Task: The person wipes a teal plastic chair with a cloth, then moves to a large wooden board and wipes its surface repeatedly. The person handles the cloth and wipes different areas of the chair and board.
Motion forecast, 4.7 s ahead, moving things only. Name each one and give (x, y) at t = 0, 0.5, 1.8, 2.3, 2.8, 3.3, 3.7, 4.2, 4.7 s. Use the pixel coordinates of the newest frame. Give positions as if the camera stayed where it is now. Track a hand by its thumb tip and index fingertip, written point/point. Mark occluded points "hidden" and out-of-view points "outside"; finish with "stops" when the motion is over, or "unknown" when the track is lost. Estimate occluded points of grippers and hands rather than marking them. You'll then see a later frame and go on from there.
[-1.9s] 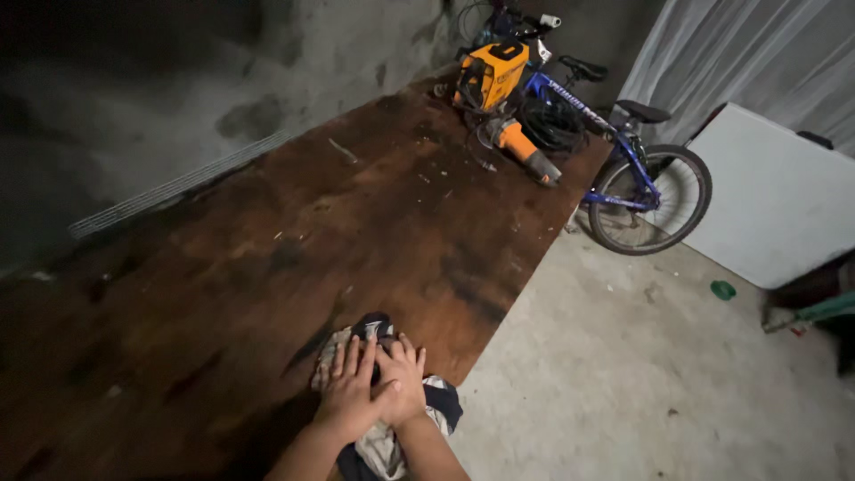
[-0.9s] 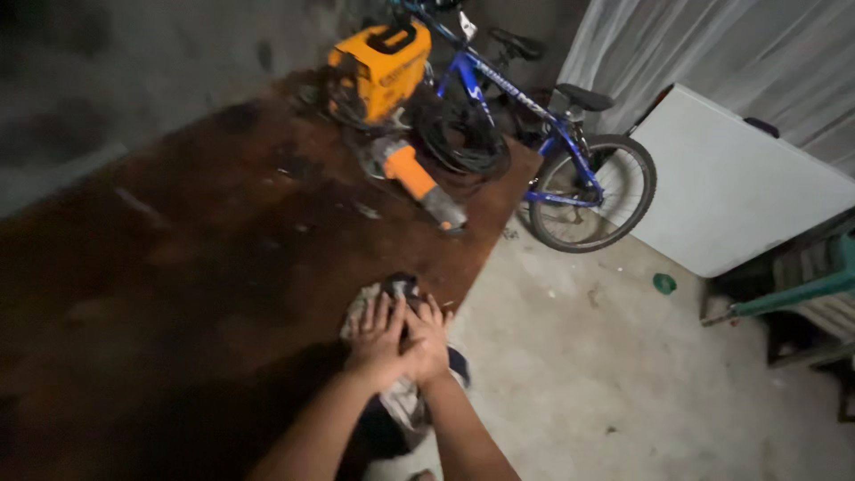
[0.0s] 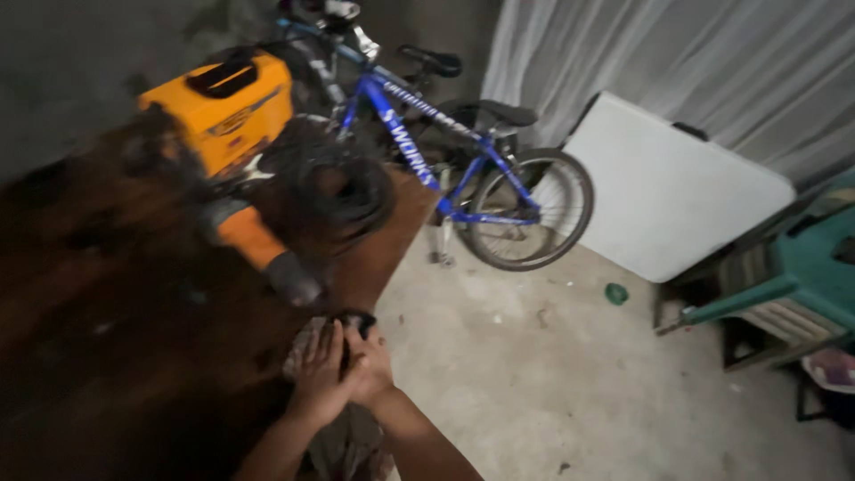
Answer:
beige and navy cloth: (334, 381) (548, 290) (822, 194) outside outside outside outside outside outside
left hand: (365, 360)/(332, 325) (544, 304)/(548, 254) (824, 122)/(809, 138) (839, 227)/(821, 230) outside outside outside outside outside
right hand: (333, 368)/(337, 329) (561, 287)/(565, 285) (853, 250)/(847, 241) outside (836, 276)/outside outside outside outside outside

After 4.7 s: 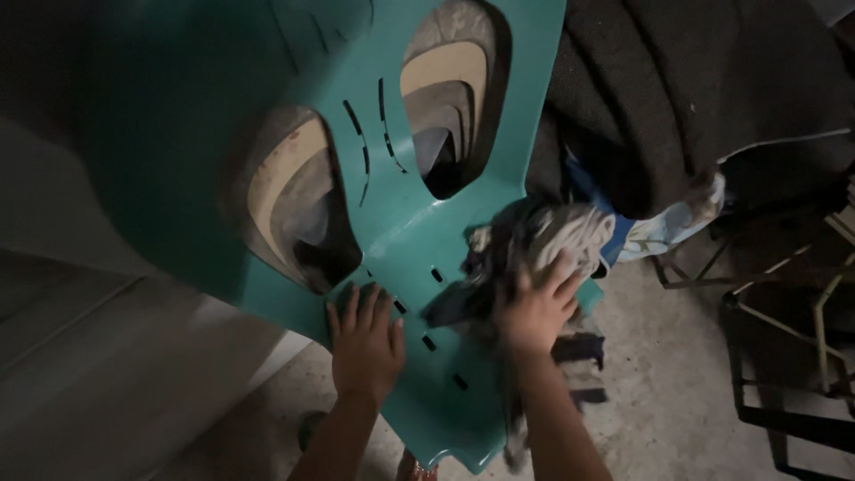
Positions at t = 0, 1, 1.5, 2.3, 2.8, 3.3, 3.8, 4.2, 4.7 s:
beige and navy cloth: (534, 287) (422, 307) (395, 311) (341, 311) (530, 353) (353, 402) (441, 318) (437, 265) (471, 288)
left hand: (396, 320)/(385, 296) (310, 336)/(292, 324) (272, 267)/(287, 272) (313, 294)/(261, 258) (372, 368)/(367, 332) (333, 351)/(326, 320) (349, 297)/(345, 273) (345, 297)/(344, 276) (343, 287)/(342, 273)
right hand: (495, 285)/(521, 260) (330, 340)/(363, 278) (323, 304)/(327, 279) (330, 346)/(329, 320) (523, 392)/(529, 352) (301, 463)/(323, 396) (406, 331)/(421, 292) (400, 257)/(423, 233) (401, 265)/(420, 240)

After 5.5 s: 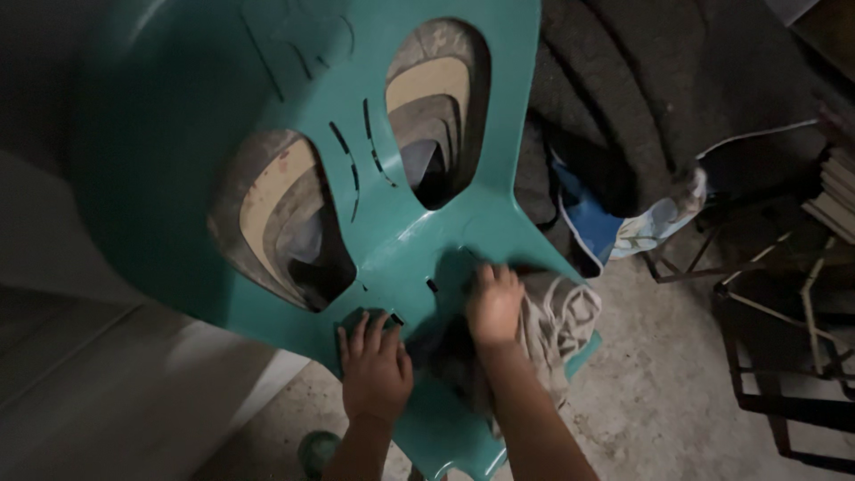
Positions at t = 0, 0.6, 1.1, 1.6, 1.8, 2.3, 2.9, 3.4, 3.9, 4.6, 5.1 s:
beige and navy cloth: (524, 337) (515, 321) (512, 313) (492, 330) (482, 326) (475, 324) (459, 320) (433, 333) (383, 409) (365, 316) (383, 314)
left hand: (398, 346)/(394, 328) (394, 346)/(389, 328) (393, 341)/(386, 323) (386, 337)/(374, 316) (382, 340)/(370, 317) (393, 345)/(367, 309) (385, 336)/(353, 300) (371, 356)/(353, 325) (256, 350)/(232, 287) (243, 361)/(228, 288) (206, 439)/(206, 376)
right hand: (478, 282)/(480, 267) (465, 262)/(463, 258) (460, 252)/(459, 239) (408, 343)/(412, 297) (397, 328)/(405, 283) (399, 308)/(400, 281) (387, 357)/(369, 319) (478, 374)/(490, 362) (418, 358)/(416, 340) (421, 195)/(463, 155) (426, 231)/(471, 195)

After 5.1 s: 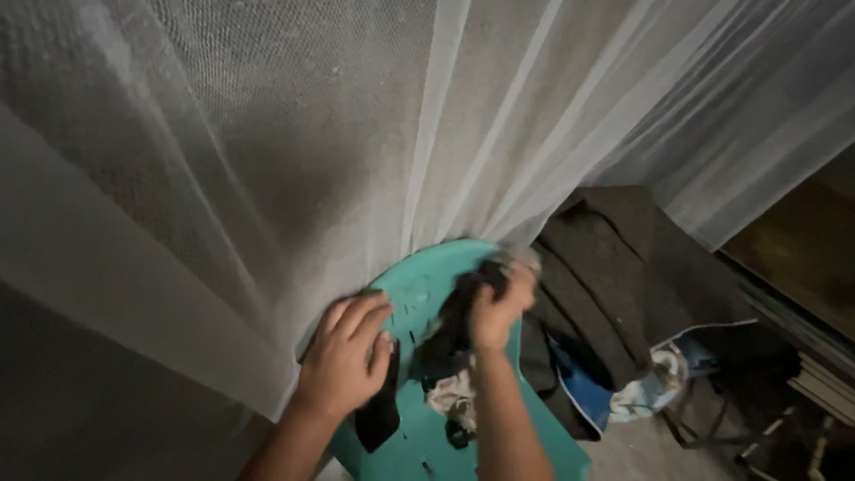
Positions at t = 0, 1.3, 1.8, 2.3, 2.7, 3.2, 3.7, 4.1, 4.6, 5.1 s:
beige and navy cloth: (457, 341) (437, 360) (430, 378) (432, 370) (445, 390) (466, 480) outside outside outside outside
left hand: (386, 332)/(389, 306) (391, 359)/(387, 318) (385, 368)/(372, 312) (400, 366)/(389, 312) (405, 370)/(394, 321) (358, 343)/(353, 312) (427, 448)/(437, 412) outside (467, 464)/(454, 433) (453, 451)/(442, 419)
right hand: (489, 288)/(519, 265) (435, 344)/(454, 312) (401, 378)/(414, 349) (412, 355)/(421, 321) (438, 381)/(460, 356) (489, 445)/(504, 444) outside outside/(505, 478) outside (505, 473)/(497, 465)

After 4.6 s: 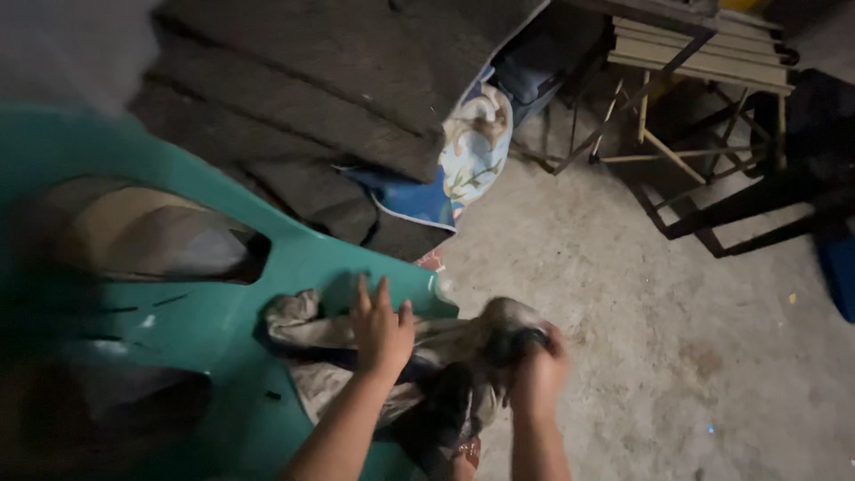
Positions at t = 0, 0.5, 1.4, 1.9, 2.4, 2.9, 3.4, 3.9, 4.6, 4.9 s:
beige and navy cloth: (414, 367) (356, 338) (365, 326) (383, 284) (375, 252) (366, 247) (369, 245) (359, 250) (331, 306) (362, 337)
left hand: (406, 304)/(384, 279) (389, 296)/(367, 269) (390, 275)/(368, 249) (415, 248)/(394, 223) (414, 228)/(377, 215) (414, 217)/(378, 208) (415, 208)/(379, 199) (408, 211)/(370, 197) (370, 323)/(336, 306) (313, 339)/(276, 336)
right hand: (526, 337)/(529, 320) (455, 289)/(446, 285) (511, 317)/(507, 312) (464, 260)/(461, 247) (443, 219)/(438, 210) (445, 209)/(437, 206) (449, 198)/(439, 192) (435, 199)/(426, 196) (405, 310)/(408, 289) (392, 266)/(387, 247)

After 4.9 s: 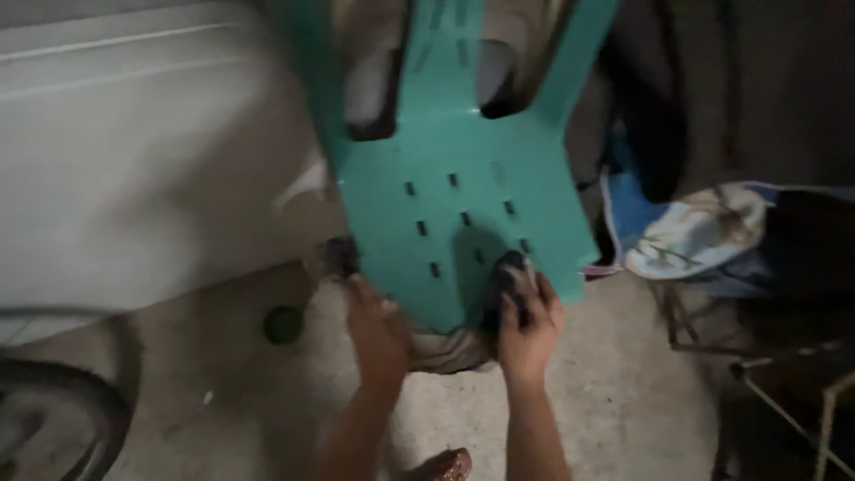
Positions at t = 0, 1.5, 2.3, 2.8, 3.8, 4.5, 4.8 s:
beige and navy cloth: (434, 341) (459, 339) (412, 395) (441, 321) (419, 307) (405, 315) (402, 314)
left hand: (392, 307)/(360, 279) (406, 313)/(383, 285) (353, 309)/(365, 298) (363, 304)/(383, 328) (375, 309)/(367, 295) (350, 316)/(343, 305) (341, 323)/(349, 326)
right hand: (509, 299)/(521, 278) (496, 292)/(510, 264) (487, 384)/(485, 375) (434, 308)/(426, 286) (393, 295)/(383, 274) (372, 314)/(355, 291) (335, 290)/(338, 253)

